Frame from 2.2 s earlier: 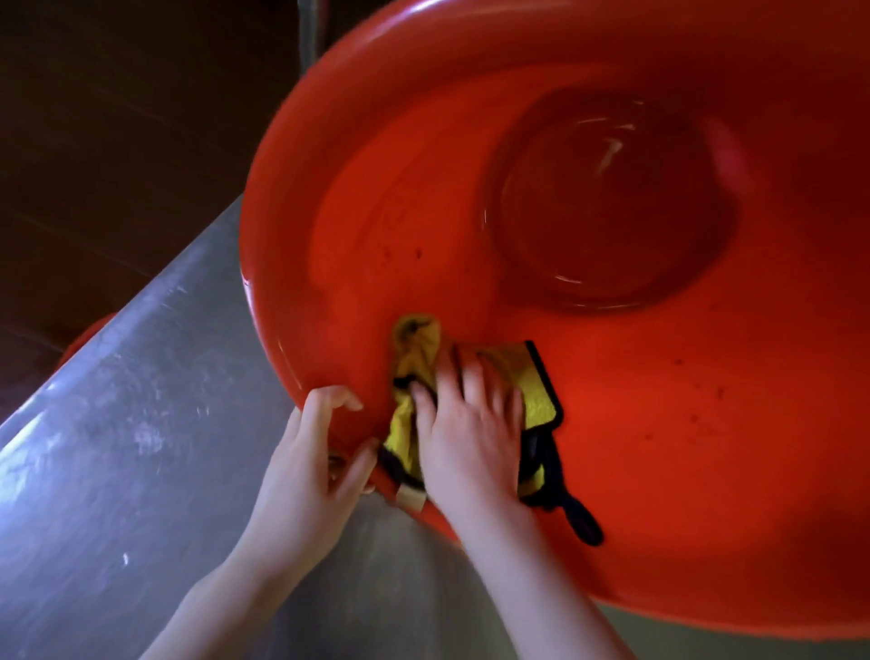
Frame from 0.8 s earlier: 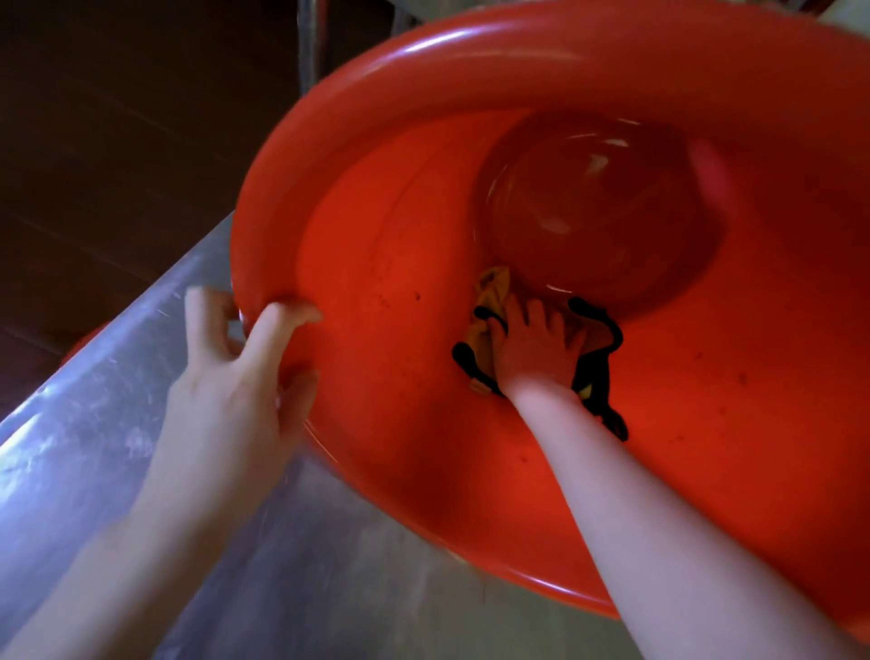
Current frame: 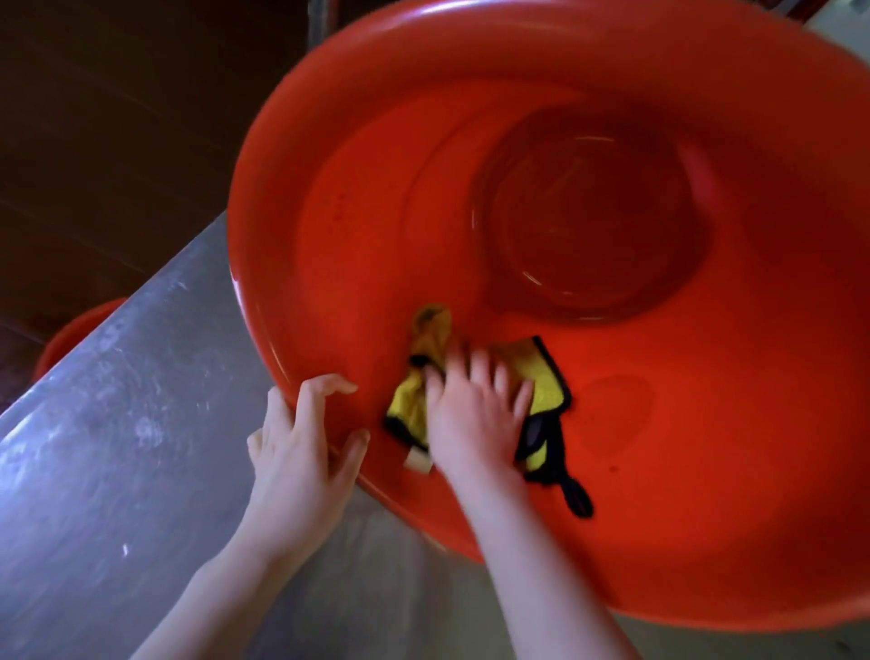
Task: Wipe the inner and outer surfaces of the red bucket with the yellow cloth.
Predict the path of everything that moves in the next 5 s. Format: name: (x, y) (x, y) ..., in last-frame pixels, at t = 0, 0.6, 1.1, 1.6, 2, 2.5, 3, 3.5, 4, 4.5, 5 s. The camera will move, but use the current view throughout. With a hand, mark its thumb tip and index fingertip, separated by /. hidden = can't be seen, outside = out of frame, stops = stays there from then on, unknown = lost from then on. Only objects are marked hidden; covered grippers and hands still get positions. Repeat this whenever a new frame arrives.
red bucket with wire handle: (571, 299) (570, 296) (572, 296) (604, 318) (609, 328) (609, 335) (570, 314) (621, 357) (598, 332) (611, 338) (640, 334)
yellow cloth with black trim: (478, 397) (458, 402) (508, 323) (525, 394) (511, 377) (470, 413) (513, 333) (511, 415) (535, 332) (485, 357) (448, 387)
left hand: (360, 433)/(354, 387) (348, 419)/(362, 388) (322, 327)/(333, 254) (367, 406)/(367, 336) (384, 437)/(372, 367) (395, 447)/(384, 376) (332, 421)/(330, 334) (395, 441)/(400, 366) (394, 442)/(394, 370) (391, 445)/(393, 371) (354, 428)/(376, 336)
right hand: (432, 370)/(452, 342) (409, 378)/(428, 349) (476, 300)/(493, 278) (481, 362)/(499, 334) (478, 340)/(497, 317) (420, 385)/(435, 355) (488, 312)/(497, 281) (469, 396)/(482, 364) (500, 317)/(521, 290) (463, 338)/(478, 305) (409, 369)/(420, 318)

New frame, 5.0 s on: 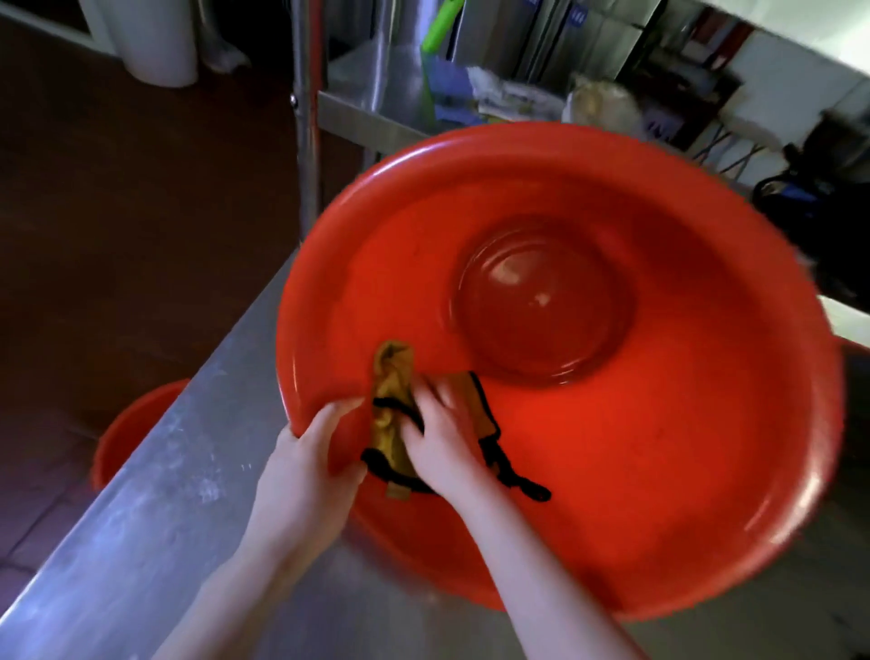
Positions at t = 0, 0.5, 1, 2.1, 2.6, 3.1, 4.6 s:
red bucket with wire handle: (560, 365) (490, 360) (499, 304) (494, 257) (501, 258) (505, 251) (510, 275)
yellow cloth with black trim: (432, 425) (468, 367) (475, 246) (386, 300) (422, 261) (395, 277) (353, 298)
left hand: (360, 465)/(367, 394) (249, 310)/(288, 206) (295, 150)/(350, 88) (291, 124)/(374, 22) (285, 143)/(371, 30) (266, 168)/(340, 71) (260, 207)/(327, 109)
right hand: (400, 414)/(404, 373) (480, 347)/(493, 310) (459, 258)/(464, 203) (356, 330)/(354, 298) (414, 252)/(410, 219) (363, 281)/(361, 242) (344, 256)/(347, 257)

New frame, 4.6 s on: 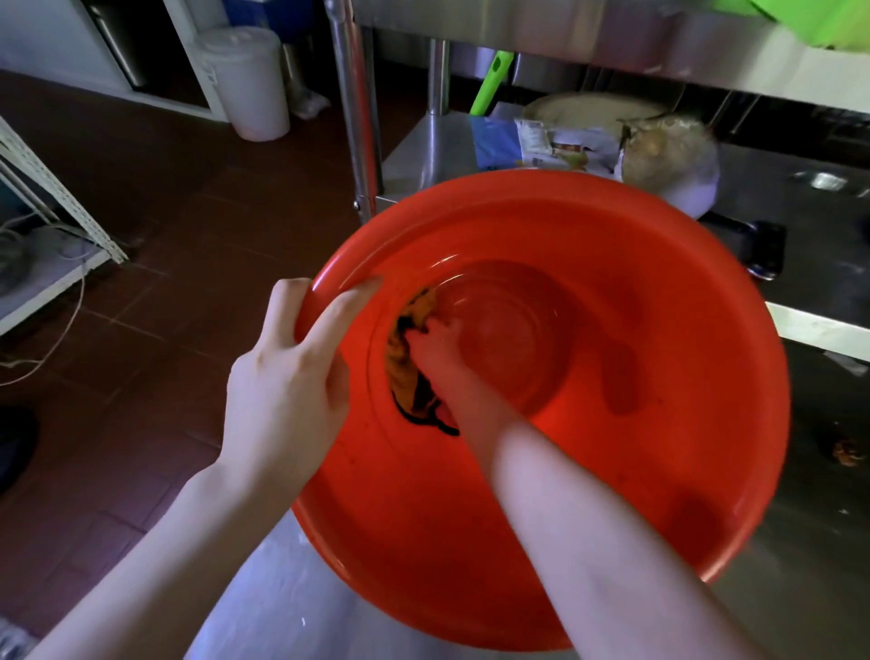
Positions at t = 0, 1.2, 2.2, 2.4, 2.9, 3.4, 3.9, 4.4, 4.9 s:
red bucket with wire handle: (538, 406) (529, 410) (540, 403) (546, 405) (539, 402) (530, 406) (567, 435) (499, 380) (441, 415)
yellow cloth with black trim: (416, 370) (570, 375) (471, 303) (516, 318) (433, 410) (519, 422) (462, 500) (488, 597) (452, 550)
left hand: (323, 361)/(369, 282) (326, 375)/(364, 294) (336, 385)/(375, 295) (346, 387)/(386, 297) (333, 382)/(374, 297) (328, 381)/(367, 298) (368, 392)/(408, 303) (311, 406)/(320, 308) (314, 403)/(306, 342)
right hand: (405, 336)/(410, 331) (526, 380)/(528, 366) (456, 328)/(449, 292) (501, 346)/(504, 304) (441, 417)/(435, 400) (505, 418)/(503, 405) (466, 473)/(441, 451) (453, 571)/(447, 531) (474, 591)/(454, 531)

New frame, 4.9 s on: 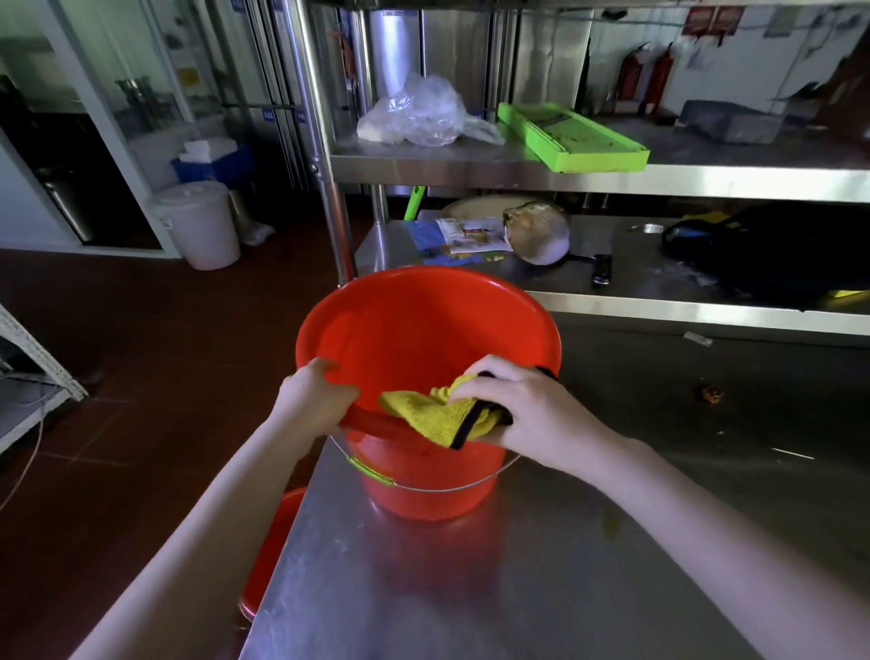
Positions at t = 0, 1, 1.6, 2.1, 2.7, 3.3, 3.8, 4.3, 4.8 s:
red bucket with wire handle: (428, 385) (440, 424) (462, 456) (453, 451) (451, 426) (460, 426) (465, 420) (469, 412) (463, 419)
yellow cloth with black trim: (449, 412) (629, 439) (537, 421) (436, 413) (544, 402) (561, 384) (568, 411) (531, 385) (450, 375)
left hand: (351, 387)/(335, 360) (385, 355)/(367, 359) (403, 395)/(350, 338) (361, 375)/(332, 315) (362, 343)/(366, 286) (368, 364)/(359, 300) (368, 407)/(361, 341) (372, 425)/(359, 362) (353, 446)/(354, 375)
right hand: (464, 432)/(448, 401) (622, 426)/(637, 406) (500, 445)/(515, 413) (383, 398)/(399, 361) (485, 389)/(499, 381) (519, 376)/(531, 379) (534, 349)/(543, 370) (485, 346)/(500, 356) (389, 377)/(398, 356)

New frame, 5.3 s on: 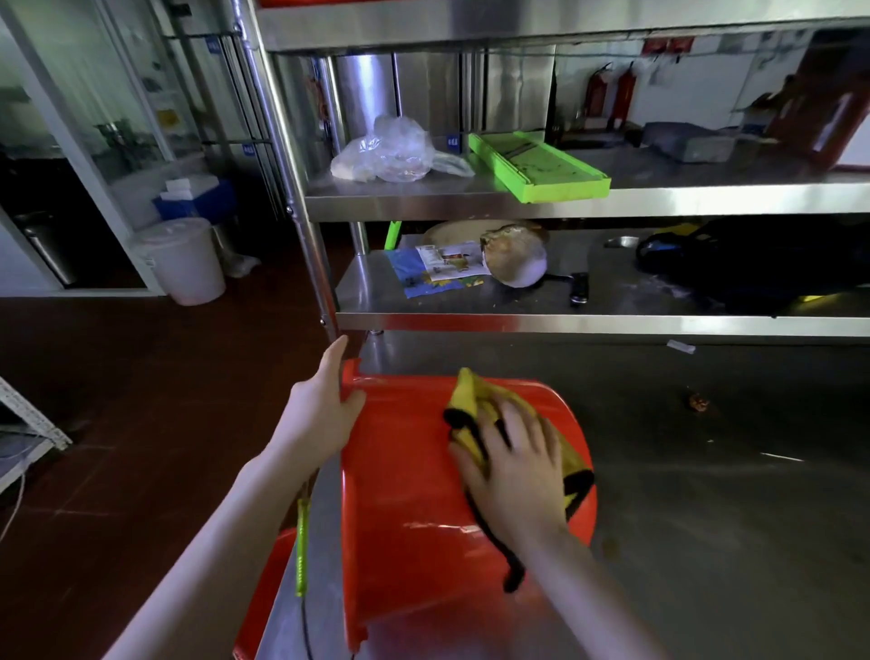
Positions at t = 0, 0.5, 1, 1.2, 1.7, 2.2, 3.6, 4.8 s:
red bucket with wire handle: (459, 493) (444, 437) (437, 440) (430, 450) (429, 460) (463, 483) (452, 476) (430, 467)
yellow cloth with black trim: (517, 449) (422, 417) (438, 397) (443, 410) (415, 404) (451, 439) (432, 424) (543, 442)
left hand: (358, 386)/(344, 332) (354, 452)/(340, 372) (357, 483)/(361, 415) (334, 483)/(331, 406) (324, 490)/(318, 411) (382, 357)/(362, 328) (351, 421)/(343, 380) (321, 459)/(325, 415)
right hand: (459, 445)/(479, 417) (374, 440)/(382, 409) (385, 399)/(397, 393) (392, 376)/(410, 377) (350, 399)/(365, 387) (395, 455)/(402, 415) (370, 421)/(377, 398) (520, 372)/(525, 390)

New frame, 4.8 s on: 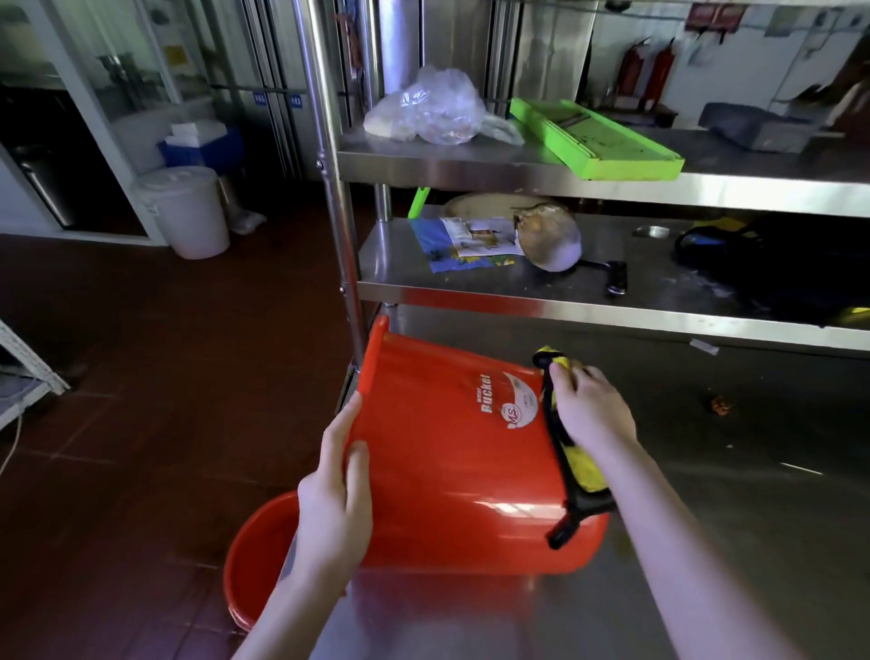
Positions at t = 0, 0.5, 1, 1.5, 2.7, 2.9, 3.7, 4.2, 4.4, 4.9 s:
red bucket with wire handle: (469, 460) (470, 478) (478, 457) (478, 468) (476, 458) (469, 454) (445, 463) (470, 466) (468, 469) (466, 476)
yellow cloth with black trim: (578, 438) (455, 432) (581, 425) (583, 439) (461, 402) (504, 413) (431, 421) (588, 451) (525, 413) (594, 456)
left hand: (352, 441)/(360, 395) (373, 346)/(372, 326) (379, 432)/(374, 391) (368, 471)/(366, 427) (367, 416)/(371, 368) (364, 422)/(365, 376) (333, 367)/(311, 335) (376, 388)/(370, 349) (366, 399)/(370, 362) (349, 435)/(351, 389)
right hand: (561, 364)/(560, 382) (384, 442)/(387, 401) (546, 372)/(547, 374) (551, 371)/(550, 390) (397, 398)/(405, 374) (453, 395)/(464, 375) (355, 423)/(368, 378) (558, 384)/(564, 399) (457, 364)/(466, 356) (563, 384)/(569, 386)

